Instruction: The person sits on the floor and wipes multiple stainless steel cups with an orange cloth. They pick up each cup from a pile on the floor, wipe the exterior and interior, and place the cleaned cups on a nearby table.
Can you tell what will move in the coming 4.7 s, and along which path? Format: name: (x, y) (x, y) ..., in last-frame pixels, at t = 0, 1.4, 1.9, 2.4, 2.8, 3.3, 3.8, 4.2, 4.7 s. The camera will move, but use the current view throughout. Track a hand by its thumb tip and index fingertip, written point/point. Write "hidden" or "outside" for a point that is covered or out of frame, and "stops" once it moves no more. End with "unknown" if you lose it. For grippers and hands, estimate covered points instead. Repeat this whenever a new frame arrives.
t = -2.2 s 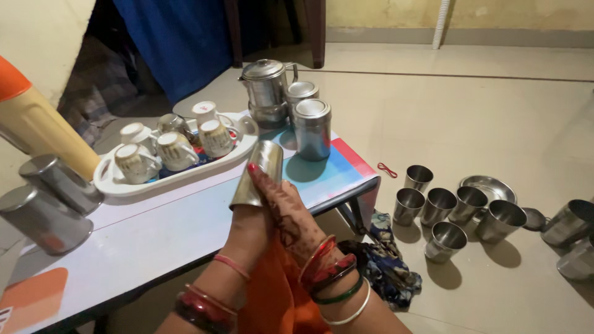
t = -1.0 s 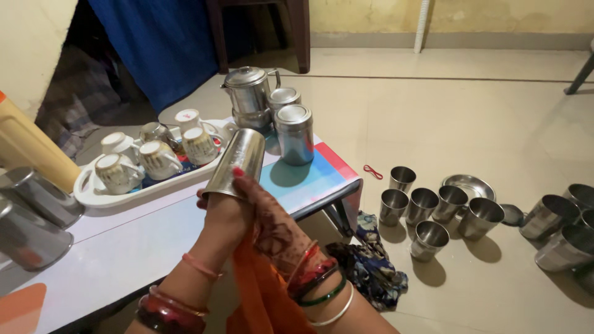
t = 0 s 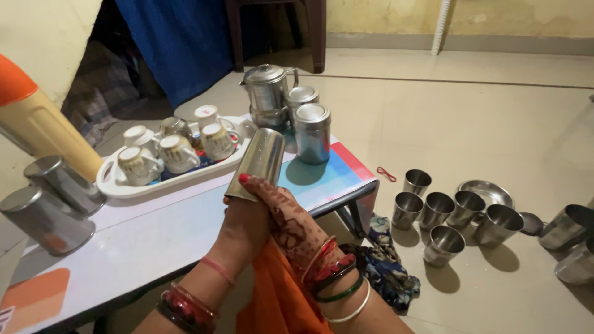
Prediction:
stainless steel cup: (257, 164) (262, 183) (243, 191) (265, 198) (242, 188) (257, 198) (245, 186) (259, 200) (247, 191)
orange cloth: (278, 295) (261, 269) (253, 272) (271, 293) (259, 287) (266, 302) (257, 288) (262, 302) (261, 291)
left hand: (262, 208)/(264, 198) (256, 204)/(269, 157) (245, 215)/(257, 198) (250, 227)/(255, 164) (239, 217)/(252, 192) (251, 212)/(253, 163) (240, 219)/(249, 200) (252, 220)/(255, 170) (251, 222)/(254, 200)
right hand: (250, 179)/(237, 184) (261, 173)/(255, 166) (267, 171)/(261, 180) (264, 178)/(255, 183) (268, 169)/(261, 175) (262, 173)/(253, 173) (275, 167)/(263, 172) (264, 178)/(256, 182) (269, 171)/(264, 179)

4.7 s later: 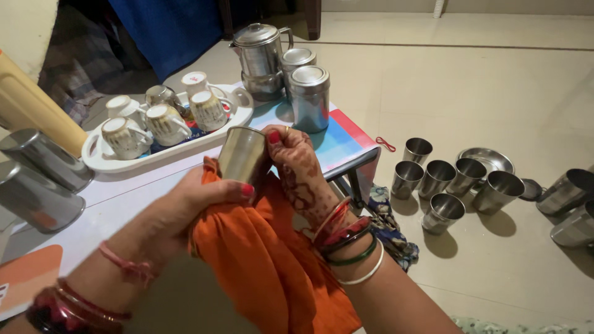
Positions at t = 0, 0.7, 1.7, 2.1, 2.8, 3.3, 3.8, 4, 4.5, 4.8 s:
stainless steel cup: (241, 160) (250, 161) (245, 158) (258, 170) (247, 159) (245, 157) (252, 167) (258, 160) (237, 148) (261, 143)
orange cloth: (260, 260) (257, 263) (260, 261) (270, 272) (272, 263) (269, 260) (271, 274) (272, 260) (243, 243) (256, 251)
left hand: (246, 189)/(250, 169) (244, 195)/(246, 128) (246, 189)/(255, 169) (238, 195)/(238, 136) (252, 196)/(237, 169) (250, 192)/(255, 163) (250, 191)/(243, 141) (262, 196)/(256, 163) (175, 145)/(192, 143) (227, 146)/(225, 172)
right hand: (264, 138)/(259, 146) (262, 138)/(270, 157) (269, 137)/(261, 142) (260, 163)/(247, 156) (261, 140)/(253, 145) (261, 135)/(257, 151) (261, 164)/(250, 153) (268, 139)/(259, 153) (267, 131)/(257, 130) (290, 124)/(270, 125)

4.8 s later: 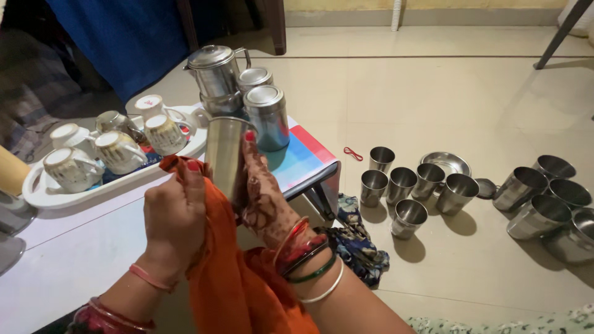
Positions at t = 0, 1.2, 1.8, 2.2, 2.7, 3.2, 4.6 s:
stainless steel cup: (227, 162) (211, 186) (242, 180) (238, 162) (237, 163) (235, 158) (216, 151)
orange cloth: (227, 269) (252, 290) (267, 293) (261, 287) (267, 298) (271, 306) (246, 284)
left hand: (192, 168)/(193, 193) (205, 201)/(211, 197) (262, 200)/(262, 174) (256, 173)/(251, 147) (255, 183)/(251, 160) (250, 199)/(248, 180) (234, 166)/(229, 151)
right hand: (253, 142)/(235, 144) (225, 183)/(211, 137) (262, 139)/(240, 155) (259, 141)/(217, 153) (237, 150)/(224, 158) (231, 154)/(217, 164) (244, 144)/(185, 173)

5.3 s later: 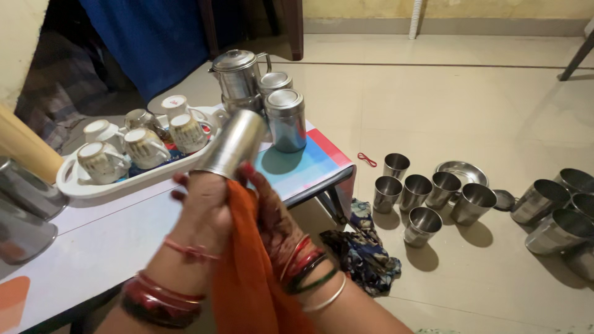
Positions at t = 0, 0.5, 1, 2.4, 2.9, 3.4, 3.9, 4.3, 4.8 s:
stainless steel cup: (232, 146) (249, 148) (242, 163) (247, 158) (244, 162) (239, 165) (227, 173) (236, 178) (224, 186)
orange cloth: (246, 274) (267, 289) (231, 253) (251, 264) (250, 252) (237, 261) (225, 264) (243, 281) (249, 290)
left hand: (241, 170)/(238, 160) (253, 198)/(257, 187) (150, 162)/(148, 152) (244, 213)/(223, 163) (213, 198)/(232, 184) (177, 172)/(203, 175) (162, 187)/(142, 143) (210, 222)/(209, 158) (224, 220)/(205, 155)
right hand: (245, 164)/(199, 178) (237, 166)/(218, 177) (243, 192)/(265, 134) (248, 160)/(239, 154) (262, 146)/(255, 151) (273, 166)/(274, 156) (260, 158)/(257, 157) (231, 184)/(214, 176) (233, 164)/(228, 169)

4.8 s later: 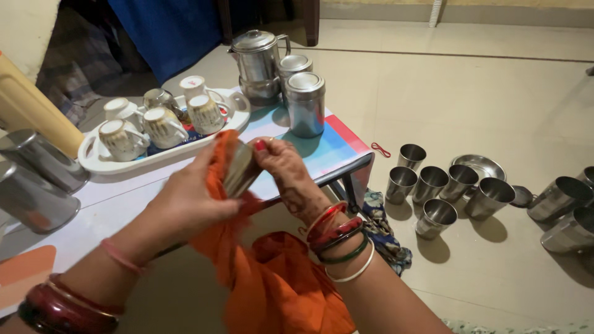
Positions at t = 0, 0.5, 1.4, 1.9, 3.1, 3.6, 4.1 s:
stainless steel cup: (240, 170) (240, 165) (237, 155) (247, 159) (232, 186) (237, 180) (230, 181)
orange cloth: (265, 274) (264, 259) (254, 264) (245, 246) (267, 290) (275, 288) (269, 288)
left hand: (241, 204)/(223, 138) (232, 181)/(247, 159) (204, 140)/(219, 172) (208, 162)/(187, 93) (209, 169)/(205, 165) (218, 181)/(219, 183) (222, 190)/(224, 188)
right hand: (250, 148)/(245, 153) (263, 135)/(254, 150) (239, 143)/(245, 135) (252, 188)/(245, 130) (234, 196)/(223, 154) (250, 208)/(239, 137) (238, 183)/(237, 145)

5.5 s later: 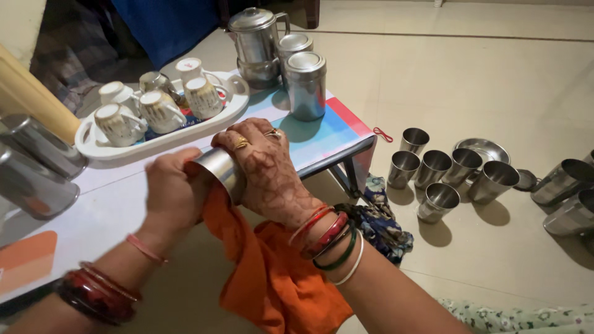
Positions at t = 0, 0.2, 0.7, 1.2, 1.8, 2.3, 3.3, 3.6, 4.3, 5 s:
stainless steel cup: (221, 170) (229, 152) (258, 124) (256, 131) (277, 121) (267, 104) (241, 117) (266, 102) (241, 143) (264, 124)
orange cloth: (269, 274) (272, 269) (266, 252) (278, 275) (284, 250) (290, 245) (264, 249) (274, 248) (255, 237) (272, 239)
left hand: (211, 162)/(206, 171) (230, 158)/(240, 170) (230, 143)/(200, 118) (267, 164)/(280, 146) (273, 149)/(270, 134) (266, 109)/(255, 88) (240, 134)/(241, 135) (260, 162)/(264, 154) (238, 68)/(252, 75) (244, 94)/(240, 88)
right hand: (227, 183)/(215, 139) (236, 160)/(227, 116) (283, 111)/(286, 128) (263, 115)/(255, 115) (296, 109)/(263, 102) (298, 97)/(247, 101) (260, 117)/(236, 133) (252, 114)/(235, 122) (250, 121)/(232, 131) (267, 109)/(252, 119)

